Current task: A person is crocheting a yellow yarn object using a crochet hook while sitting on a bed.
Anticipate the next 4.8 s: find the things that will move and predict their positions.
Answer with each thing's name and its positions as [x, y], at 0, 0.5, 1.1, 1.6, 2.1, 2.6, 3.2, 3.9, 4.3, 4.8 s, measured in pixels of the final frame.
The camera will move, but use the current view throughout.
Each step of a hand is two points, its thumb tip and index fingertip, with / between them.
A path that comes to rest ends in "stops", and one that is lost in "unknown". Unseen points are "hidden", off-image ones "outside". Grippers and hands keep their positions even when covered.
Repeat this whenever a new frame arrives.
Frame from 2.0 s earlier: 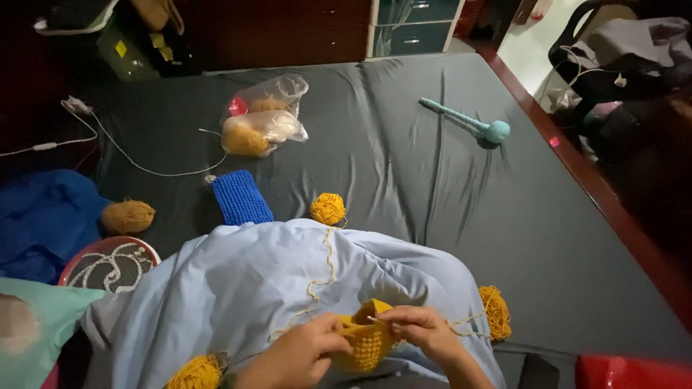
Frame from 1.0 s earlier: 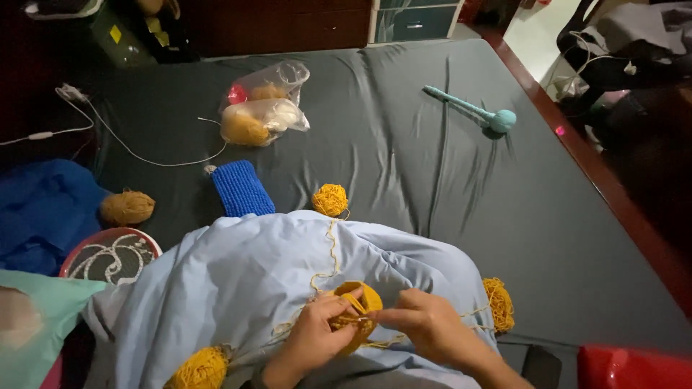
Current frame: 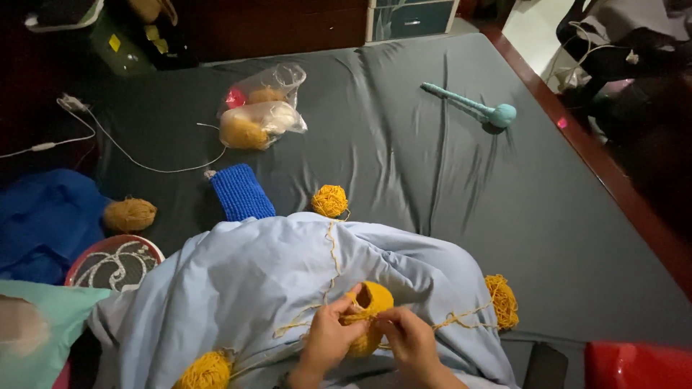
yellow crocheted pouch: [369, 318] [364, 313] [361, 307] [359, 308] [364, 350] [362, 360] [377, 357] [351, 301] [373, 311] [370, 320]
metal crochet hook: [370, 316] [386, 326] [370, 326] [377, 317] [380, 325] [390, 334] [378, 332] [376, 318] [375, 302] [388, 323]
left hand: [368, 324]/[361, 285] [356, 329]/[372, 300] [364, 339]/[363, 292] [373, 332]/[362, 304] [353, 346]/[342, 328] [353, 354]/[353, 338] [376, 354]/[382, 337] [366, 327]/[376, 295] [376, 318]/[365, 283] [360, 325]/[378, 307]
right hand: [382, 322]/[382, 319] [401, 334]/[397, 330] [392, 337]/[376, 325] [387, 327]/[385, 321] [396, 329]/[393, 325] [410, 336]/[404, 329] [405, 338]/[387, 329] [412, 331]/[380, 319] [385, 314]/[388, 313] [403, 331]/[399, 325]

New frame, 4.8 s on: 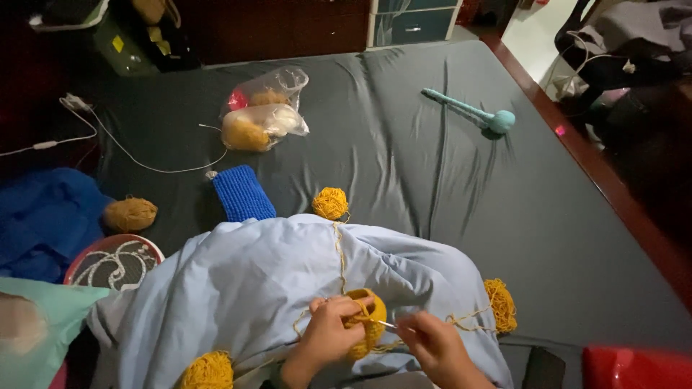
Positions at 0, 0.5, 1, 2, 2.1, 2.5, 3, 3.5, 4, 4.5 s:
yellow crocheted pouch: [368, 321] [352, 307] [364, 348] [373, 359] [372, 354] [357, 326] [359, 302] [363, 319] [357, 310] [370, 353]
metal crochet hook: [386, 324] [378, 315] [380, 325] [371, 336] [374, 329] [373, 327] [375, 301] [390, 325] [380, 321] [381, 321]
left hand: [358, 327]/[376, 309] [375, 332]/[366, 291] [359, 344]/[346, 332] [368, 351]/[375, 338] [366, 347]/[389, 324] [364, 336]/[375, 310] [378, 319]/[364, 281] [356, 328]/[372, 299] [373, 333]/[377, 296] [376, 333]/[385, 329]
right hand: [401, 332]/[397, 326] [390, 328]/[381, 321] [399, 329]/[391, 323] [396, 343]/[379, 333] [399, 340]/[382, 329] [407, 336]/[379, 328] [385, 315]/[390, 314] [405, 332]/[401, 328] [400, 337]/[383, 320] [405, 339]/[384, 325]

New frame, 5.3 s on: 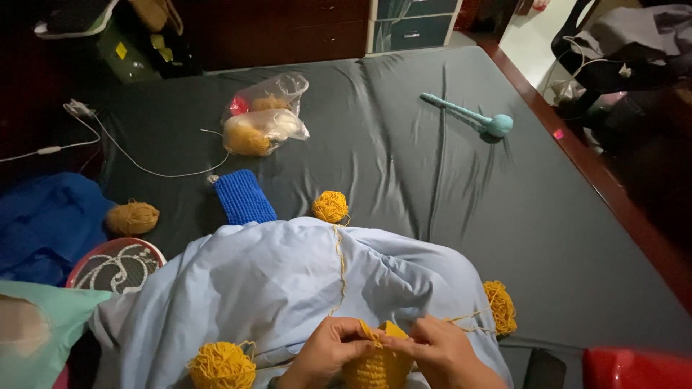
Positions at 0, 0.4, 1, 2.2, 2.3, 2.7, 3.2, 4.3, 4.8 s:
yellow crocheted pouch: [376, 361] [378, 361] [380, 360] [364, 354] [365, 357] [369, 361] [371, 342] [367, 332] [365, 315]
metal crochet hook: [378, 341] [380, 342] [384, 341] [392, 324] [393, 325] [408, 339] [382, 331] [387, 324] [387, 322]
left hand: [378, 343]/[387, 339] [377, 345]/[381, 347] [386, 350]/[386, 348] [362, 344]/[351, 327] [363, 346]/[351, 325] [368, 353]/[361, 338] [370, 343]/[382, 334] [358, 330]/[372, 316] [373, 337]/[379, 298]
right hand: [407, 336]/[382, 339] [412, 339]/[381, 337] [411, 349]/[391, 338] [412, 330]/[406, 324] [417, 328]/[409, 325] [423, 335]/[425, 337] [408, 336]/[389, 327] [409, 330]/[396, 328] [394, 332]/[386, 324]

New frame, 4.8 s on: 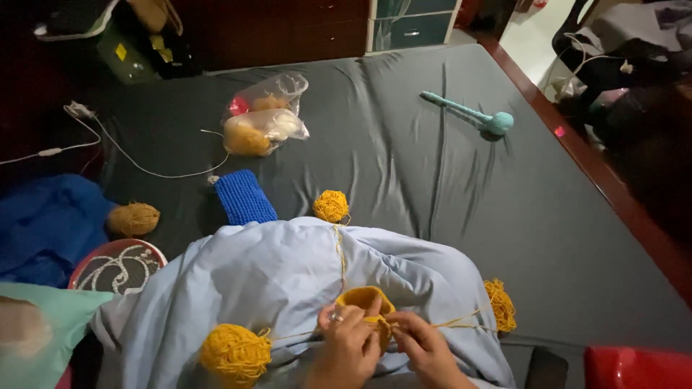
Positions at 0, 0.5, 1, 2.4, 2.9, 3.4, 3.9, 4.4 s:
yellow crocheted pouch: [365, 316] [371, 339] [373, 349] [360, 313] [360, 316] [359, 324] [370, 341] [375, 347]
metal crochet hook: [387, 322] [387, 323] [406, 340] [370, 310] [388, 335] [373, 324] [388, 325] [382, 330]
left hand: [373, 337]/[379, 299] [366, 343]/[362, 336] [366, 352]/[366, 342] [371, 326]/[358, 286] [361, 340]/[382, 310] [367, 340]/[361, 291] [365, 347]/[385, 308] [370, 346]/[395, 320]
right hand: [395, 332]/[386, 324] [402, 332]/[398, 328] [424, 337]/[422, 340] [384, 326]/[385, 321] [399, 342]/[386, 327] [386, 335]/[381, 330] [403, 332]/[398, 326] [398, 339]/[386, 328]

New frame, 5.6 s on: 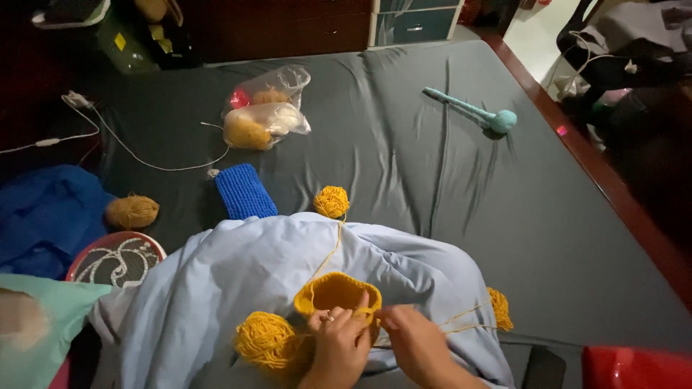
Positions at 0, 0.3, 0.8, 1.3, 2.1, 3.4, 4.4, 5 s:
yellow crocheted pouch: [339, 303] [358, 314] [363, 322] [367, 341] [370, 352] [372, 351] [373, 335] [374, 344]
metal crochet hook: [377, 320] [365, 320] [368, 333] [373, 324] [376, 332] [375, 335] [377, 327] [385, 322]
left hand: [367, 326]/[368, 295] [363, 331]/[361, 317] [361, 346]/[366, 338] [366, 340]/[374, 334] [368, 331]/[367, 338] [370, 336]/[373, 341] [376, 341]/[376, 315] [371, 343]/[370, 301]
right hand: [391, 328]/[378, 318] [386, 328]/[382, 326] [391, 341]/[372, 324] [396, 340]/[377, 322] [401, 350]/[381, 330] [405, 353]/[376, 335] [401, 341]/[384, 328] [405, 328]/[397, 324]

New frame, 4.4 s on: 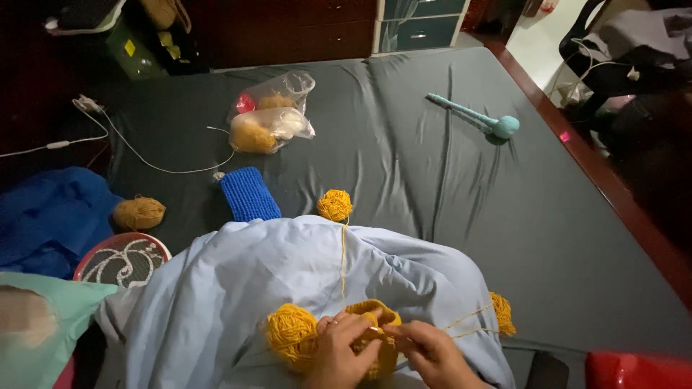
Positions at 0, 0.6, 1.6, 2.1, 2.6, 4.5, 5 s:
yellow crocheted pouch: [374, 337] [375, 346] [386, 352] [415, 301] [409, 282] [447, 224] [413, 211]
metal crochet hook: [378, 330] [386, 324] [410, 333] [414, 296] [443, 311] [472, 239] [433, 242]
large yellow yarn ball: [294, 334] [294, 334] [294, 334] [376, 301] [407, 349] hidden hidden
left hand: [377, 342]/[377, 317] [372, 345]/[371, 303] [383, 350]/[406, 326] [370, 328]/[365, 283] [400, 320]/[385, 272] unknown
right hand: [402, 343]/[385, 330] [406, 330]/[398, 326] [420, 338]/[426, 334] [434, 317]/[440, 311] [435, 310]/[456, 298] [475, 243]/[482, 239] [445, 235]/[449, 230]

